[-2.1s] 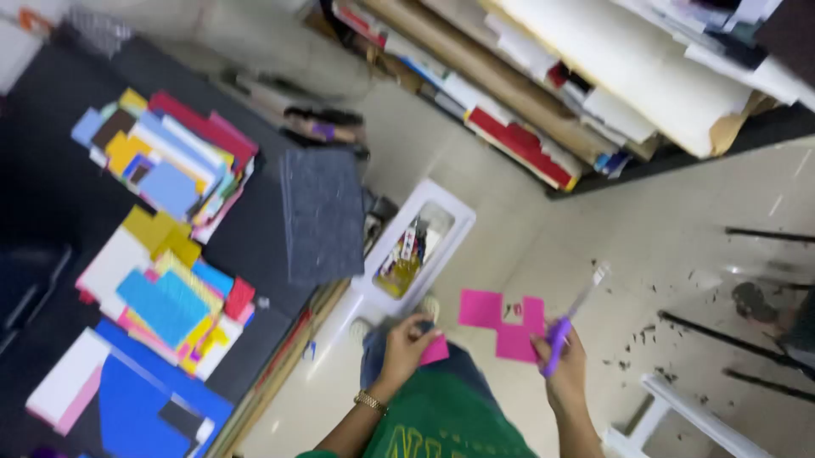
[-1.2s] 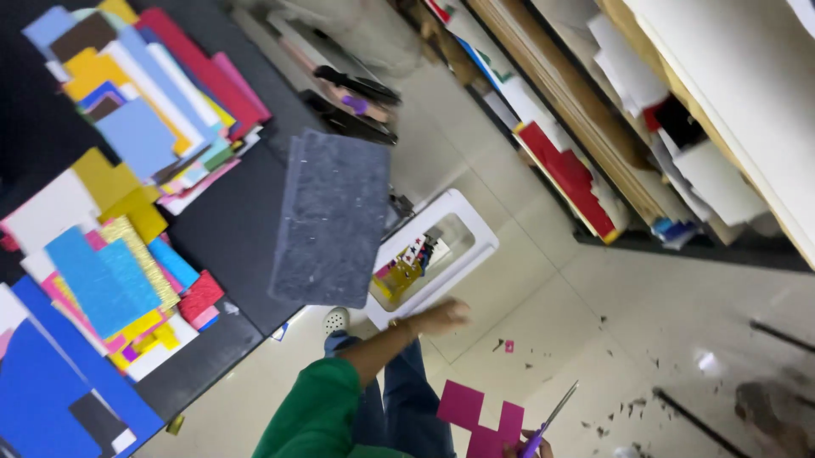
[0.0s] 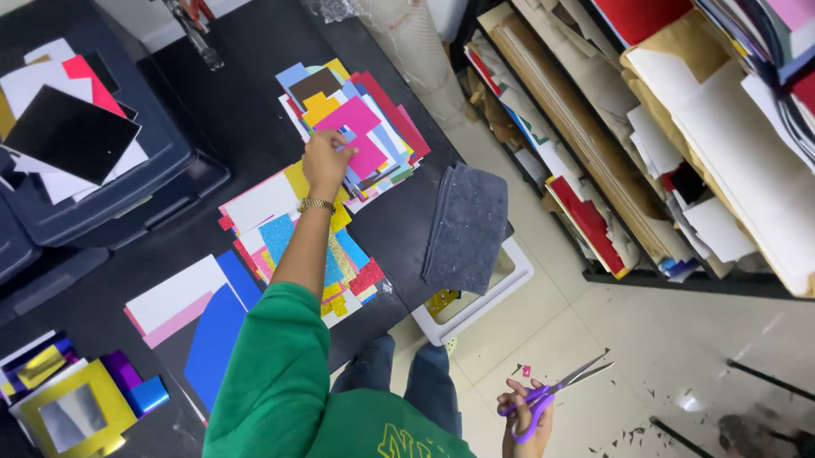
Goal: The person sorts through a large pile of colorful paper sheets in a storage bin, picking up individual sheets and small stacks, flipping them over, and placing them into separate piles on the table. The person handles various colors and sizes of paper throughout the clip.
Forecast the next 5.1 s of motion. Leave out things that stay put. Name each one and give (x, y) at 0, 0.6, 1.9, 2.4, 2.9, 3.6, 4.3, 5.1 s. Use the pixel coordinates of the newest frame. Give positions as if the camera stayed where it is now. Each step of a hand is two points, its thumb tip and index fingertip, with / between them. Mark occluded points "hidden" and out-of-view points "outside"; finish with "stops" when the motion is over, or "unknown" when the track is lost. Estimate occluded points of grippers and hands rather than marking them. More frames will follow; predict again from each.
purple-handled scissors: (554, 389) (514, 425) (385, 293) (404, 255) (387, 262) stops
left hand: (356, 148)/(347, 144) (213, 242)/(215, 240) outside (202, 386)/(184, 357) (210, 392)/(187, 372) outside outside outside
right hand: (515, 396)/(532, 382) (467, 451)/(494, 417) (370, 316)/(378, 304) (390, 281)/(395, 263) (377, 290)/(381, 268) (147, 427)/(133, 414) outside outside

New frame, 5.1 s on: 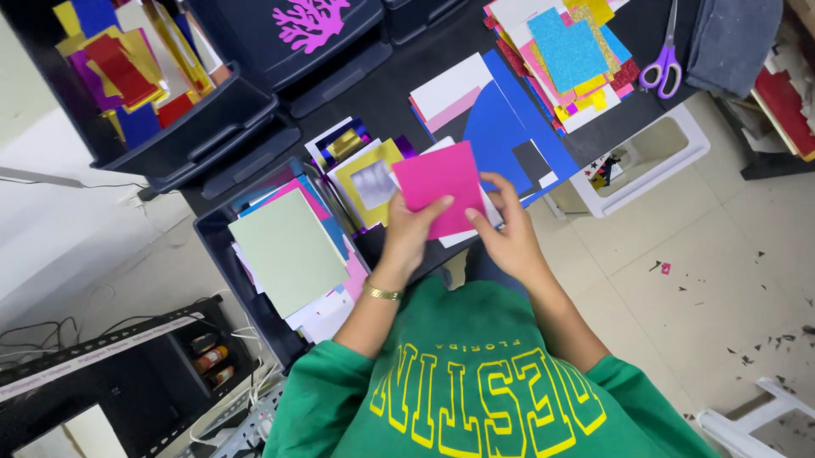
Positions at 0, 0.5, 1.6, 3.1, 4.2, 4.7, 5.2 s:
pink sheet with white backing sheet: (439, 191) (548, 95) outside stops
pale green sheet: (288, 252) (288, 252) (294, 250) (394, 296) (500, 163) (481, 175) hidden
large blue sheet: hidden hidden hidden (238, 288) (274, 267) (368, 231) (483, 170)
cream sheet: hidden hidden hidden (242, 276) (242, 276) (242, 276) (274, 259)
left hand: (456, 197)/(433, 172) (515, 137)/(484, 107) (330, 273)/(287, 283) (324, 274)/(338, 289) (295, 293)/(252, 293) (389, 264)/(375, 250) (318, 280)/(247, 281)
right hand: (468, 211)/(479, 173) (567, 109)/(583, 93) outside (408, 239)/(416, 236) (513, 182)/(534, 162) (435, 227)/(433, 195) (518, 164)/(524, 125)

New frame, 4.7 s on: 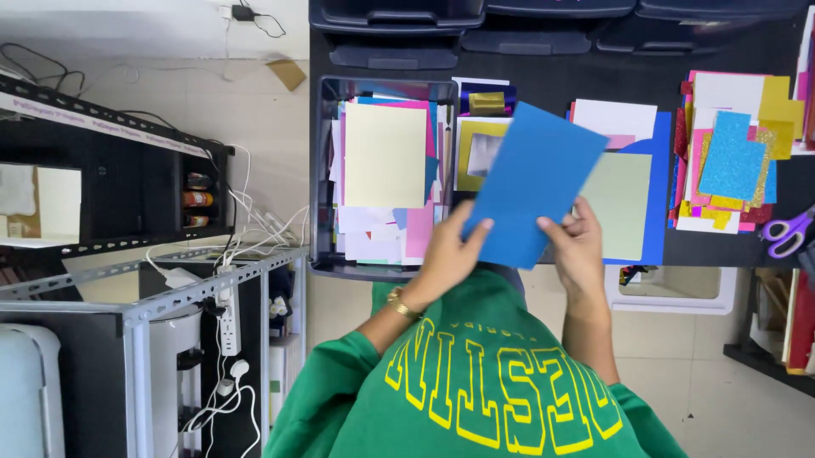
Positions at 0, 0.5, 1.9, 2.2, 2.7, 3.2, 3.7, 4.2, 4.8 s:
large blue sheet: (535, 184) (613, 200) (647, 182) (647, 182) hidden hidden hidden hidden hidden
cream sheet: (385, 155) (388, 153) (520, 258) (570, 226) (620, 206) stops
small blue sheet: hidden hidden (401, 172) (401, 172) (413, 173) (393, 176) (529, 203) (656, 296) (725, 407)
left hand: (499, 225)/(490, 204) (396, 195)/(339, 152) (456, 230)/(454, 212) (419, 185)/(424, 177) (402, 198)/(401, 140) (369, 167)/(374, 146) (480, 199)/(476, 180) (598, 297)/(600, 289) (676, 373)/(672, 372)
right hand: (540, 219)/(558, 191) (620, 215)/(653, 186) (543, 242)/(556, 239) (606, 222)/(613, 231) (641, 224)/(646, 219) (630, 226)/(664, 216) (555, 224)/(574, 191) (623, 307)/(613, 301) (732, 425)/(747, 409)

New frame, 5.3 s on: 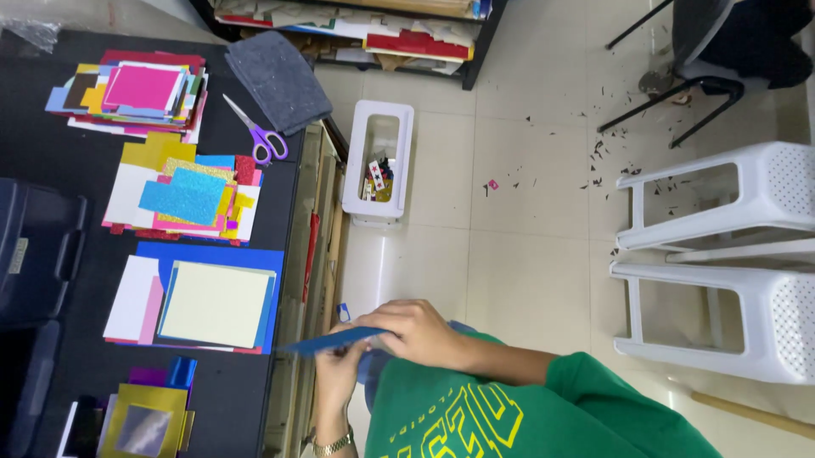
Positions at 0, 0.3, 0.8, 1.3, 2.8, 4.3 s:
small blue sheet: (334, 340) (342, 322) (321, 287) (225, 297) (212, 301) (212, 301)
stack of white and pink cards: outside outside outside outside outside (415, 424)
left hand: (367, 339)/(365, 331) (377, 328)/(372, 338) (352, 322)/(352, 332) (256, 312)/(245, 320) outside (396, 432)/(398, 403)
right hand: (376, 327)/(355, 324) (391, 316)/(376, 311) (421, 272)/(408, 265) (433, 240)/(423, 239) (201, 417)/(186, 423) (434, 392)/(438, 396)

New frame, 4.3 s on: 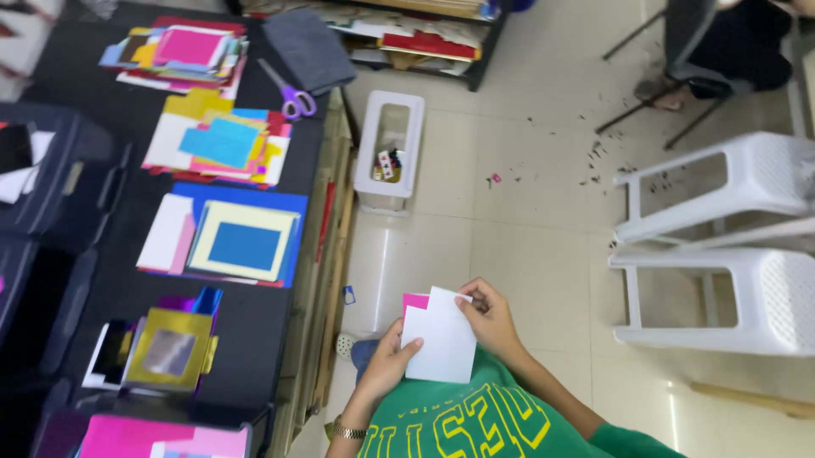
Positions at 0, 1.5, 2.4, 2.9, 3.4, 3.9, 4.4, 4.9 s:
stack of white and pink cards: (438, 336) (314, 255) (270, 287) (258, 259) (253, 248) (256, 248) (273, 205) (201, 59)
pink square sheet: (127, 436) (127, 436) (127, 436) (127, 436) (127, 436) (127, 436) (113, 450) (112, 454)
left hand: (421, 339)/(422, 318) (277, 284)/(279, 263) (251, 300)/(240, 283) (259, 276)/(244, 257) (242, 282)/(203, 297) outside (141, 436)/outside (131, 449)/outside
right hand: (458, 298)/(461, 301) (340, 235)/(329, 231) (243, 260)/(234, 236) (217, 215)/(213, 206) (255, 232)/(240, 222) (258, 234)/(239, 231) (288, 201)/(274, 188) (220, 53)/(199, 41)

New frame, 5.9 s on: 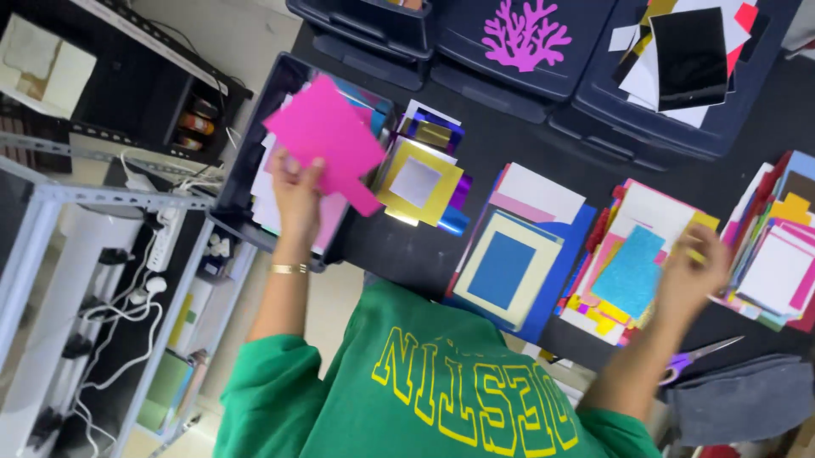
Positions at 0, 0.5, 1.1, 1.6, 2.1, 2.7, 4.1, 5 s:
pink square sheet: (323, 134) (371, 170) (487, 271) (500, 278) stops
pink paper strip: (360, 198) (420, 211) (511, 277) (514, 277) (513, 292) (405, 224) (607, 269) (592, 280)
narrow white and pink cards: hidden (332, 133) (332, 133) (344, 137) (351, 139) (379, 188) (783, 261) outside
left hand: (319, 160)/(291, 150) (366, 182)/(364, 180) (325, 153)/(328, 145) (343, 148)/(328, 102) (350, 145)/(344, 106) (374, 187)/(375, 155) (527, 250)/(513, 210) (572, 258)/(588, 251)
right hand: (687, 235)/(693, 227) (408, 234)/(415, 230) (496, 292)/(500, 298) (503, 293)/(510, 299) (497, 307)/(502, 312) (387, 247)/(411, 238) (778, 267)/(807, 270) (755, 287)/(762, 282)

